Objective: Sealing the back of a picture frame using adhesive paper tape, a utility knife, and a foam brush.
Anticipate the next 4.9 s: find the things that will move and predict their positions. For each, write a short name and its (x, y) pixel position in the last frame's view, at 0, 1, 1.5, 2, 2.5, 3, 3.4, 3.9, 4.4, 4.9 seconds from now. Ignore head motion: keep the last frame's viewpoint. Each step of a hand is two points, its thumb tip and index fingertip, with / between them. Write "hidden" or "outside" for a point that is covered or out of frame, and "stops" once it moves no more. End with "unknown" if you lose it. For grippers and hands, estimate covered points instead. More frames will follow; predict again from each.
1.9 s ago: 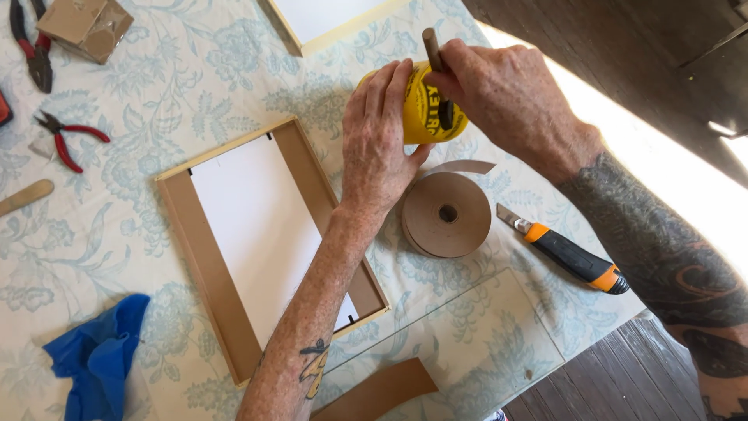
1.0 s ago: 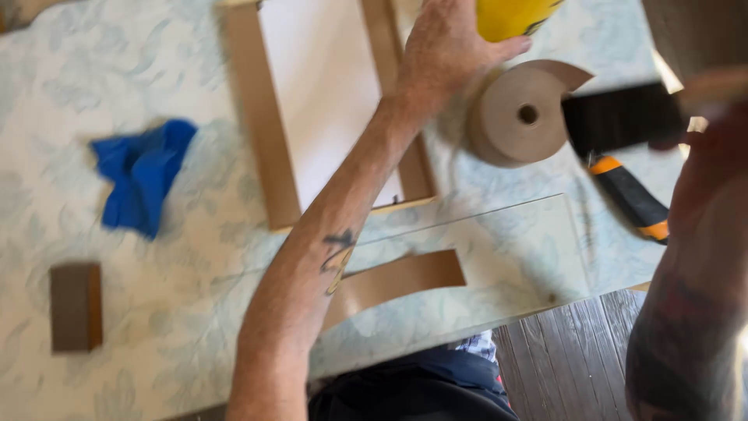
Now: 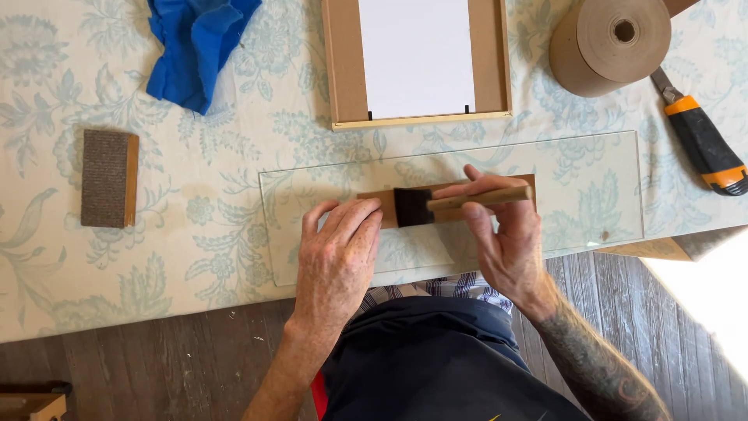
foam brush with wooden handle: (458, 202) (505, 210) (587, 207) (451, 204) (672, 179) (400, 208) (479, 181) (541, 207) (625, 188) (341, 225)
strip of brown paper tape: (442, 199) (428, 204) (432, 204) (437, 202) (444, 203) (382, 215) (410, 207) (440, 204) (447, 204) (412, 210)
left hand: (373, 223)/(381, 214) (371, 217)/(374, 218) (368, 216)/(370, 217) (371, 219)/(375, 217) (390, 229)/(387, 223) (529, 268)/(493, 222) (463, 273)/(430, 252) (377, 254)/(375, 233) (461, 265)/(457, 242) (511, 256)/(481, 230)
right hand: (467, 199)/(469, 187) (516, 217)/(523, 194) (598, 208)/(596, 194) (451, 212)/(463, 191) (681, 179)/(696, 154) (404, 224)/(426, 206) (472, 197)/(472, 175) (550, 211)/(549, 195) (611, 190)/(595, 169) (352, 238)/(366, 223)

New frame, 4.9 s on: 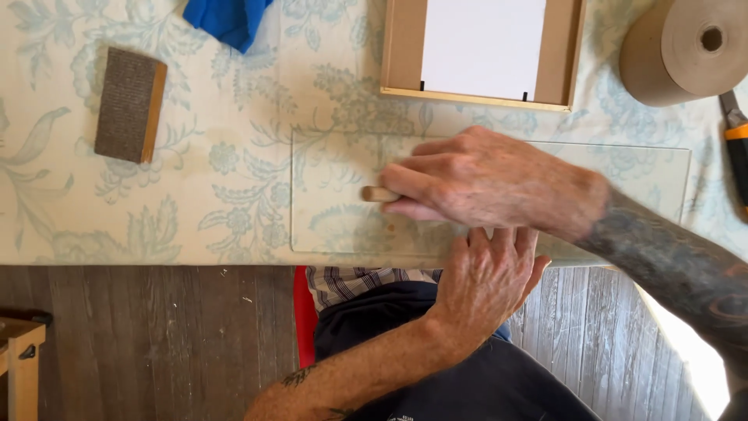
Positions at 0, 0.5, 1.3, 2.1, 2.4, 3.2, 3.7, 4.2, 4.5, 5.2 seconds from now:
foam brush with wooden handle: (381, 194) (433, 177) hidden hidden hidden hidden hidden hidden hidden hidden
strip of brown paper tape: (450, 192) (415, 192) (479, 195) (571, 178) (529, 188) (490, 100) (469, 91) stops
left hand: (543, 255)/(518, 224) (540, 252)/(514, 211) (485, 227)/(518, 193) (522, 182)/(545, 181) (479, 214)/(463, 158) (399, 105)/(393, 55) (395, 81)/(395, 40) stops
right hand: (392, 210)/(407, 197) (435, 200)/(438, 185) outside (605, 196)/(625, 164) (603, 217)/(612, 192) (586, 110)/(596, 112) (553, 91)/(567, 101) (551, 94)/(551, 100) (550, 101)/(552, 107) (557, 94)/(558, 98)

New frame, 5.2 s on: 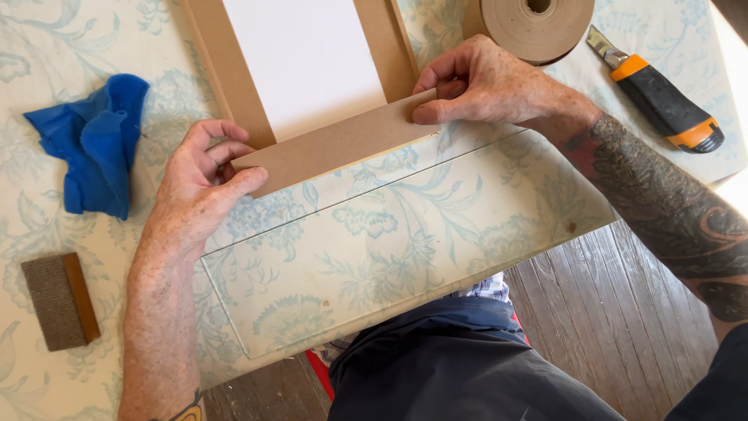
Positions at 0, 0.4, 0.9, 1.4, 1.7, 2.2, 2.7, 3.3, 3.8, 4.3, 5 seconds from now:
left hand: (263, 173)/(246, 139) (262, 173)/(247, 137) (262, 173)/(244, 138) (261, 174)/(244, 138) (262, 174)/(245, 140) (262, 173)/(246, 139) (262, 173)/(245, 140) (261, 177)/(240, 142) (262, 176)/(241, 144) (259, 172)/(243, 143) (271, 190)/(245, 147)
right hand: (414, 117)/(419, 118) (414, 119)/(419, 119) (414, 122)/(424, 120) (421, 125)/(424, 119) (423, 127)/(435, 115) (424, 129)/(414, 89) (439, 124)/(457, 104) (455, 124)/(480, 106) (436, 133)/(463, 109) (442, 126)/(465, 101) (443, 130)/(466, 104)

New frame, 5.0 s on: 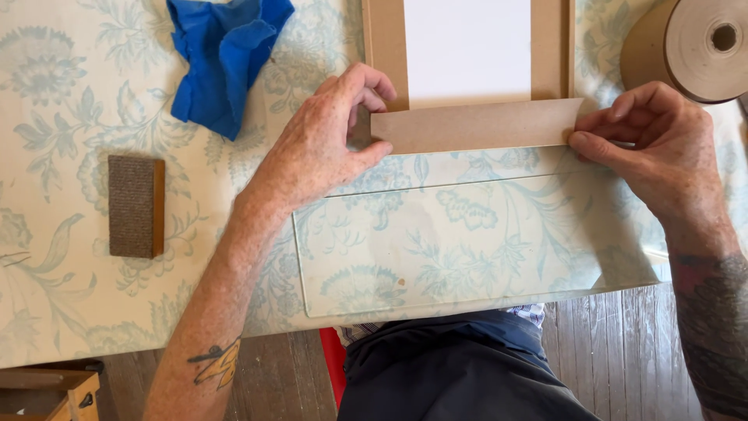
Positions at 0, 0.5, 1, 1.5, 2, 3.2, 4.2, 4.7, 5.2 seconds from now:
left hand: (389, 155)/(387, 102) (371, 163)/(361, 150) (354, 142)/(370, 155) (387, 149)/(402, 153) (393, 159)/(393, 154) (390, 27)/outside (347, 45)/outside (370, 50)/(368, 6) (394, 207)/(383, 159)
right hand: (574, 143)/(613, 122) (573, 145)/(612, 128) (577, 143)/(617, 126) (460, 202)/(453, 178) (470, 199)/(460, 167) outside (629, 11)/outside (617, 16)/outside (400, 211)/(397, 154)

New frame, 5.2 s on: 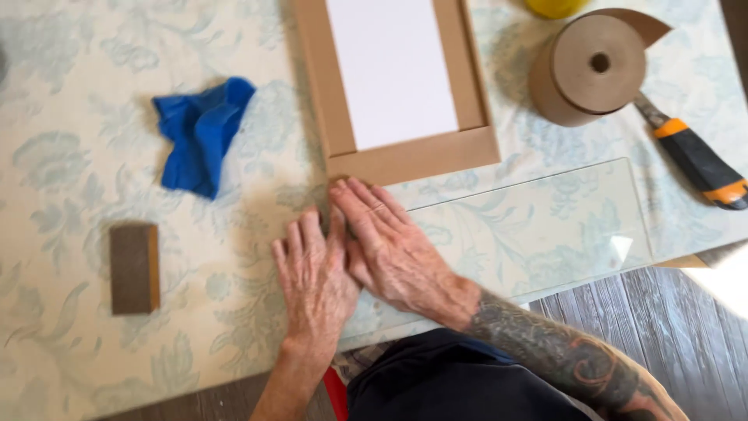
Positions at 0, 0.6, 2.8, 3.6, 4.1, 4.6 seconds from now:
orange and black utility knife: (692, 154) (692, 154) (692, 154) (723, 218) (493, 238) (400, 240)
right hand: (349, 238)/(335, 191) (480, 217)/(500, 151) (542, 256)/(572, 153) (731, 177)/(697, 194) (458, 244)/(483, 203) (372, 243)/(368, 220)

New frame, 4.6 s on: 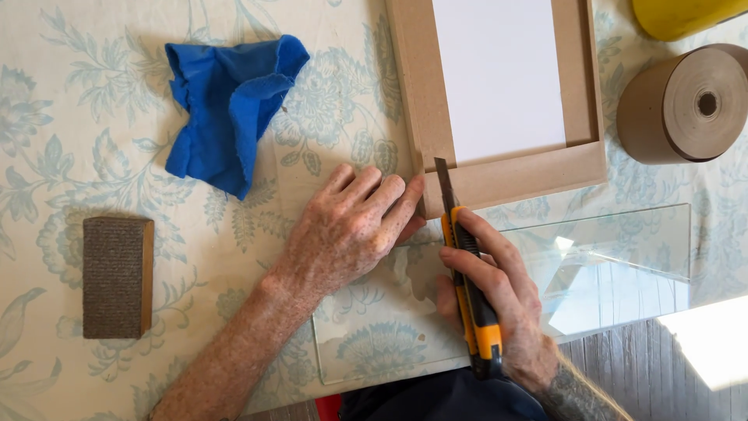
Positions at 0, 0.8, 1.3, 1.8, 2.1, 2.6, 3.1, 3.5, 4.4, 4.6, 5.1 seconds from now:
orange and black utility knife: (470, 275) (447, 266) (448, 267) (453, 287) (460, 314) (472, 317) (450, 278) (455, 301) (521, 330) (581, 325) (631, 289)
left hand: (426, 206)/(416, 179) (416, 201)/(412, 179) (413, 198)/(411, 178) (418, 201)/(412, 175) (415, 201)/(410, 177) (416, 204)/(410, 178) (417, 201)/(408, 174) (415, 201)/(410, 175) (418, 217)/(399, 171) (403, 209)/(375, 180) (582, 137)/(579, 129)
right hand: (442, 278)/(446, 254) (423, 278)/(422, 251) (427, 278)/(424, 251) (431, 302)/(428, 276) (437, 325)/(435, 300) (443, 325)/(448, 301) (424, 295)/(427, 264) (429, 316)/(431, 288) (479, 353)/(503, 319) (537, 341)/(562, 308) (607, 292)/(612, 270)

